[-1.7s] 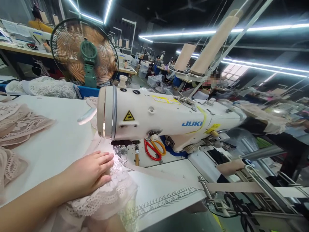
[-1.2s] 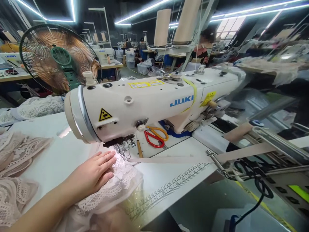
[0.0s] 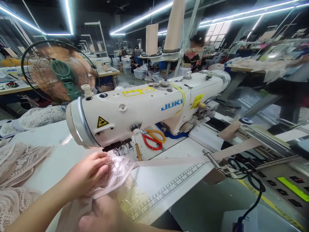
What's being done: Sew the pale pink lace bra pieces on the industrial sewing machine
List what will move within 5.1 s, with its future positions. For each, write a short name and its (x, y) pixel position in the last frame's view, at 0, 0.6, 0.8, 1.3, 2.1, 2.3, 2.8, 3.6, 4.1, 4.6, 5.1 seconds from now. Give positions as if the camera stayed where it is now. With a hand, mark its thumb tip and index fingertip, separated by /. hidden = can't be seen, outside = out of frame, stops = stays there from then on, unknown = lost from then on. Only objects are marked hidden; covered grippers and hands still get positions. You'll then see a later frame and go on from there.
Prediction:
pale pink lace bra: (92, 192) (97, 216) (97, 215) (97, 214) (96, 221) (97, 222) (96, 213) (98, 198) (99, 197) (101, 194) (101, 192)
left hand: (106, 165)/(111, 161) (109, 179)/(113, 177) (118, 179)/(118, 165) (117, 175)/(117, 167) (107, 192)/(118, 187) (107, 194)/(120, 188) (114, 194)/(120, 188) (111, 171)/(117, 169) (111, 173)/(115, 173) (110, 170)/(114, 173) (107, 169)/(113, 174)
right hand: (68, 227)/(74, 212) (132, 172)/(129, 175) (131, 175)/(127, 178) (130, 175)/(126, 179) (129, 187)/(130, 189) (128, 194)/(133, 195) (128, 192)/(133, 193) (121, 185)/(130, 182) (119, 181)/(128, 184) (123, 175)/(121, 167) (124, 176)/(122, 164)

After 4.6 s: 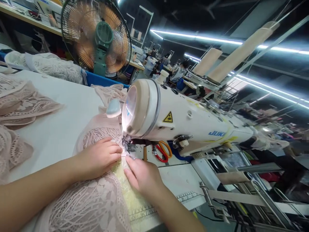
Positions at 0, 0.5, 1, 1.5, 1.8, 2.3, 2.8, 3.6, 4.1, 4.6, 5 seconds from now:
pale pink lace bra: (98, 177) (98, 176) (99, 175) (99, 165) (100, 165) (96, 165) (100, 166) (102, 165) stops
left hand: (116, 158)/(119, 162) (114, 156)/(117, 163) (114, 160)/(122, 160) (114, 148)/(122, 147) (112, 147)/(115, 152) (115, 149)/(107, 152) (97, 163)/(110, 160) (108, 162)/(111, 163) (115, 155)/(109, 150) (113, 150)/(116, 153) (106, 158)/(113, 153)
right hand: (126, 169)/(125, 160) (125, 170)/(125, 157) (126, 175)/(124, 159) (127, 175)/(124, 160) (128, 175)/(125, 162) (123, 206)/(122, 170) (125, 187)/(118, 173) (129, 190)/(122, 182) (128, 192)/(121, 183) (127, 189)/(121, 180) (129, 186)/(125, 180)

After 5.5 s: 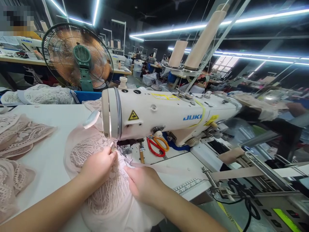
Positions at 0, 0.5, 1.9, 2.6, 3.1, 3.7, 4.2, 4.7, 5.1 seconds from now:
pale pink lace bra: (104, 175) (105, 174) (108, 172) (106, 170) (106, 169) (104, 159) (104, 150) (104, 148) (103, 151)
right hand: (130, 181)/(128, 180) (130, 179)/(128, 177) (137, 186)/(133, 184) (134, 178)/(126, 171) (136, 182)/(127, 174) (133, 180)/(121, 163) (132, 183)/(120, 157) (138, 186)/(123, 166) (146, 199)/(133, 197)

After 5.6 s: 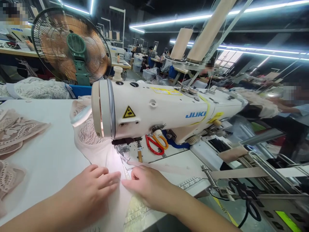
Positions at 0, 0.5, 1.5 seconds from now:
pale pink lace bra: (97, 147) (93, 141) (89, 135)
left hand: (105, 200)/(120, 191) (102, 175)/(116, 175) (106, 173)/(116, 169)
right hand: (138, 189)/(133, 190) (135, 182)/(124, 176) (131, 180)/(120, 161)

